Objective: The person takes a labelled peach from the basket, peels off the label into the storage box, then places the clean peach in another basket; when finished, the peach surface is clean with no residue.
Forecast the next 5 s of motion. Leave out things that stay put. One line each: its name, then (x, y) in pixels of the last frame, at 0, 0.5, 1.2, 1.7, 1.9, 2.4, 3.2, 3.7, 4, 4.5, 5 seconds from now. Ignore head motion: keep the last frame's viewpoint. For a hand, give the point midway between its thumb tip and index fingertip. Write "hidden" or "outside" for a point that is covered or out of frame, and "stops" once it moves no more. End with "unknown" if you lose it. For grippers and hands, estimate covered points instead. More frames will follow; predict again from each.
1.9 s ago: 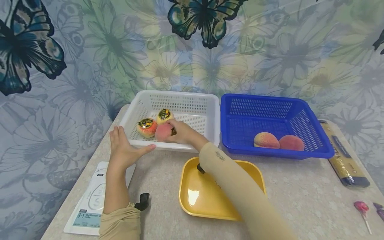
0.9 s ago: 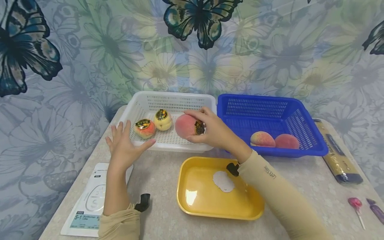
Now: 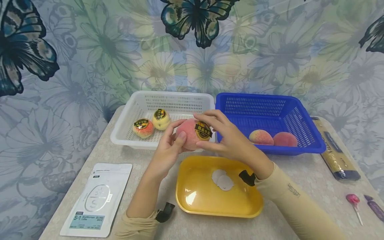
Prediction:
pink peach: (191, 135) (193, 135) (192, 134) (193, 134) (193, 134) (193, 135) (211, 134) (233, 126) (241, 125) (244, 129) (244, 133)
black-gold label with white back: (203, 131) (206, 126) (231, 149) (226, 193) (225, 195) (226, 202) stops
left hand: (183, 127) (183, 128) (182, 128) (183, 128) (183, 128) (183, 128) (208, 128) (233, 125) (241, 124) (241, 129) (239, 130)
right hand: (191, 130) (201, 129) (227, 146) (219, 190) (218, 193) (219, 197) (275, 149) (296, 140) (298, 139) stops

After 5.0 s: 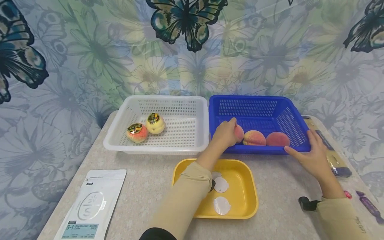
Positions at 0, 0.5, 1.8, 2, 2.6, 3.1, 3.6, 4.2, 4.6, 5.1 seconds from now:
black-gold label with white back: (153, 118) (153, 118) (153, 118) (153, 118) (153, 118) (153, 118) (152, 117) (154, 119) (155, 126) (153, 128)
left hand: (233, 132) (234, 134) (172, 124) (150, 128) (124, 136) unknown
right hand: (293, 138) (293, 138) (288, 133) (276, 128) (195, 122) (155, 125) (144, 123) (151, 120) (152, 128) (149, 131)

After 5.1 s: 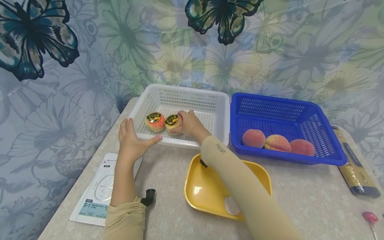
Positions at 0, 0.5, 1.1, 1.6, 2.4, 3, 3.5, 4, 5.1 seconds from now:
yellow peach: (175, 124) (179, 118) (195, 117) (210, 121) (214, 137) (217, 145) (219, 146) (208, 138) (209, 137)
black-gold label with white back: (172, 120) (176, 114) (191, 111) (210, 115) (219, 130) (225, 135) (241, 130) (248, 156) (217, 195)
right hand: (169, 123) (172, 117) (187, 115) (203, 118) (215, 129) (224, 138) (241, 129) (246, 155) (213, 194)

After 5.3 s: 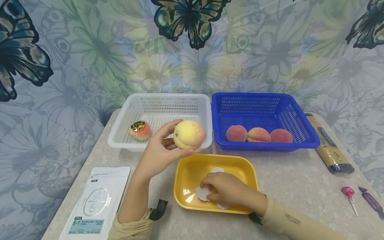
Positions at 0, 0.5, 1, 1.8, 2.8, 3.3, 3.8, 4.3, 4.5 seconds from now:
yellow peach: (190, 135) (198, 127) (213, 112) (235, 108) (234, 115) (234, 121) stops
left hand: (183, 135) (196, 128) (210, 112) (231, 106) (232, 107) (230, 112) (235, 112) (246, 97) (232, 103)
right hand: (200, 193) (203, 193) (243, 159) (292, 133) unknown

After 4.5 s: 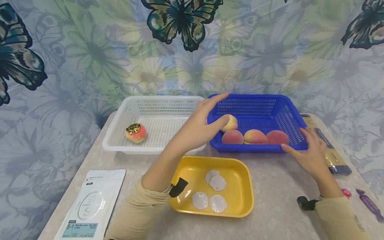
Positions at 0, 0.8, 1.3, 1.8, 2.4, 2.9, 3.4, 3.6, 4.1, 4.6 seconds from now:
black-gold label with white back: (133, 128) (133, 128) (133, 128) (133, 128) (133, 128) (133, 128) (132, 130) (130, 129) (132, 132) (132, 137)
left hand: (223, 106) (130, 131) (121, 137) (119, 139) stops
right hand: (288, 137) (275, 129) (221, 122) (170, 111) (139, 122) (134, 130) (131, 132) (131, 133) (132, 132) (130, 137)

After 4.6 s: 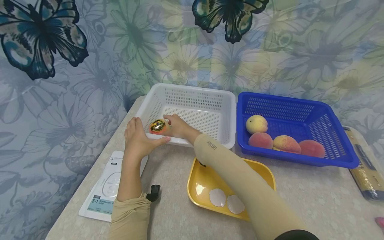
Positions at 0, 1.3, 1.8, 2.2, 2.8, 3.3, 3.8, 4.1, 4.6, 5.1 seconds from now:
red-orange peach: (159, 128) (191, 119) (216, 123) (227, 126) (225, 140) (225, 142) (223, 142) (224, 143) (216, 138) (211, 134)
black-gold label with white back: (158, 125) (191, 116) (218, 121) (229, 124) (227, 138) (230, 140) (232, 139) (242, 136) (256, 147) (232, 173)
left hand: (148, 127) (148, 127) (148, 127) (157, 125) (220, 140) (222, 142) (222, 142) (222, 143) (214, 137) (209, 134)
right hand: (157, 125) (186, 120) (213, 124) (224, 127) (223, 141) (224, 142) (227, 140) (238, 134) (255, 142) (230, 171)

